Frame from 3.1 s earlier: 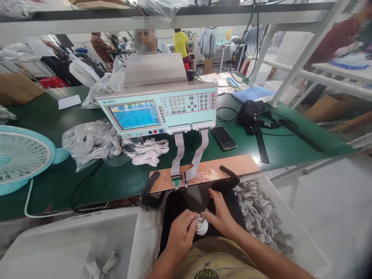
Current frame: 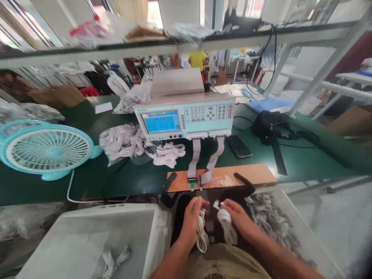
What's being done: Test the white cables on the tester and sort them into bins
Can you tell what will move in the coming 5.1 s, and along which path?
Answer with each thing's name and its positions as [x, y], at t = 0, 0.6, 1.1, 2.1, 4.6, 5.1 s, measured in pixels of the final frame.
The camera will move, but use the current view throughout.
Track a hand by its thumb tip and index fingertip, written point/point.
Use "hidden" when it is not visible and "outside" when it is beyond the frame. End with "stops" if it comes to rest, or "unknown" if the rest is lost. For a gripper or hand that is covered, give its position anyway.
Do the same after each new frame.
coiled white cable: [202, 231] hidden hidden hidden hidden [224, 221]
coiled white cable: [226, 224] [213, 229] [204, 212] [200, 211] [199, 206] [216, 237]
left hand: [200, 199]/[205, 207] [215, 217]/[213, 211] [200, 202]/[201, 205] [194, 194]/[195, 202] unknown
right hand: [224, 205]/[226, 214] [212, 220]/[214, 225] [203, 196]/[204, 203] [199, 193]/[202, 200] [200, 203]/[201, 203] [244, 226]/[239, 217]

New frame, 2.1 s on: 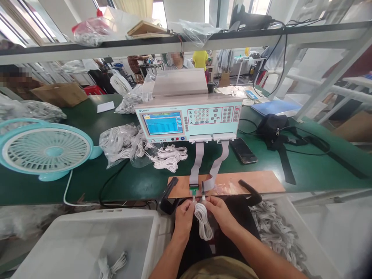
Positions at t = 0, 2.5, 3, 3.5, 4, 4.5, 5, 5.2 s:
coiled white cable: hidden hidden [229, 233] [236, 225] [234, 226] [219, 247] [212, 234] [206, 217]
coiled white cable: [203, 220] [201, 213] [220, 251] [221, 251] [210, 250] [208, 268] [198, 260] [193, 245]
right hand: [202, 201]/[205, 208] [202, 210]/[203, 211] [250, 239]/[244, 228] [244, 223]/[238, 218] [240, 215]/[235, 216] [222, 243]/[217, 239] [213, 218]/[212, 223] [205, 203]/[205, 210]

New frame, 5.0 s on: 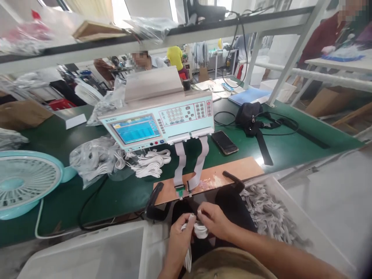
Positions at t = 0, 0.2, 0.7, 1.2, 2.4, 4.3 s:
coiled white cable: [201, 229] [193, 215] [192, 213] [192, 213] [193, 214] hidden
coiled white cable: [188, 259] [183, 245] [172, 243] [180, 239] [186, 235] [214, 234]
left hand: [195, 215]/[197, 219] [187, 206]/[190, 206] [181, 202]/[185, 211] [181, 202]/[186, 206] [182, 202]/[187, 209] [209, 211]/[209, 213]
right hand: [200, 214]/[200, 219] [191, 202]/[192, 208] [187, 196]/[190, 204] [187, 198]/[190, 204] [187, 198]/[189, 204] [241, 221]/[238, 219]

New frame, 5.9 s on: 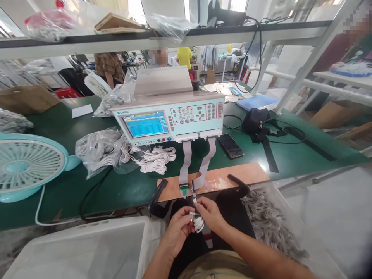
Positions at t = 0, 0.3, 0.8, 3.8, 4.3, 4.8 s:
coiled white cable: [199, 224] [199, 221] [197, 216] [180, 238] [201, 244] [224, 252]
left hand: [193, 214]/[193, 211] [192, 217]/[193, 210] [191, 205]/[192, 215] unknown

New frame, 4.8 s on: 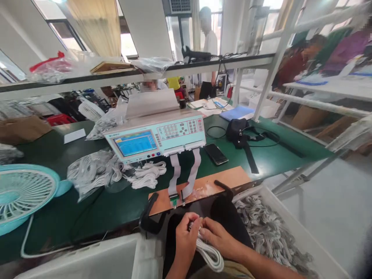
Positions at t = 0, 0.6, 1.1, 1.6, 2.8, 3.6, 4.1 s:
coiled white cable: hidden [203, 228] [194, 217] [194, 225] [188, 233] [183, 226] [180, 223]
coiled white cable: [210, 254] outside outside [190, 278] [174, 265] [180, 259] [184, 251]
left hand: [199, 219]/[199, 223] [182, 229]/[183, 228] [195, 246]/[201, 235] [192, 245]/[197, 231] [189, 226]/[186, 228] [177, 214]/[180, 222] [175, 210]/[178, 219]
right hand: [201, 229]/[198, 234] [202, 208]/[196, 224] [191, 216]/[191, 211] [191, 220]/[192, 217] [186, 211]/[187, 216] [182, 208]/[185, 214] [181, 207]/[185, 214]

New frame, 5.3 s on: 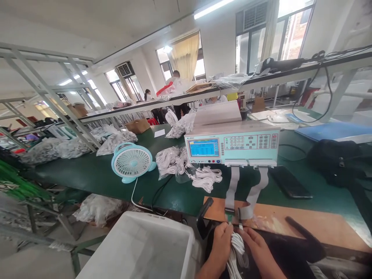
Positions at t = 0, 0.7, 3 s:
coiled white cable: [233, 267] outside [259, 264]
left hand: [233, 223]/[231, 237] [249, 233]/[251, 245] unknown
right hand: [238, 229]/[238, 236] outside [254, 242]/[253, 249]

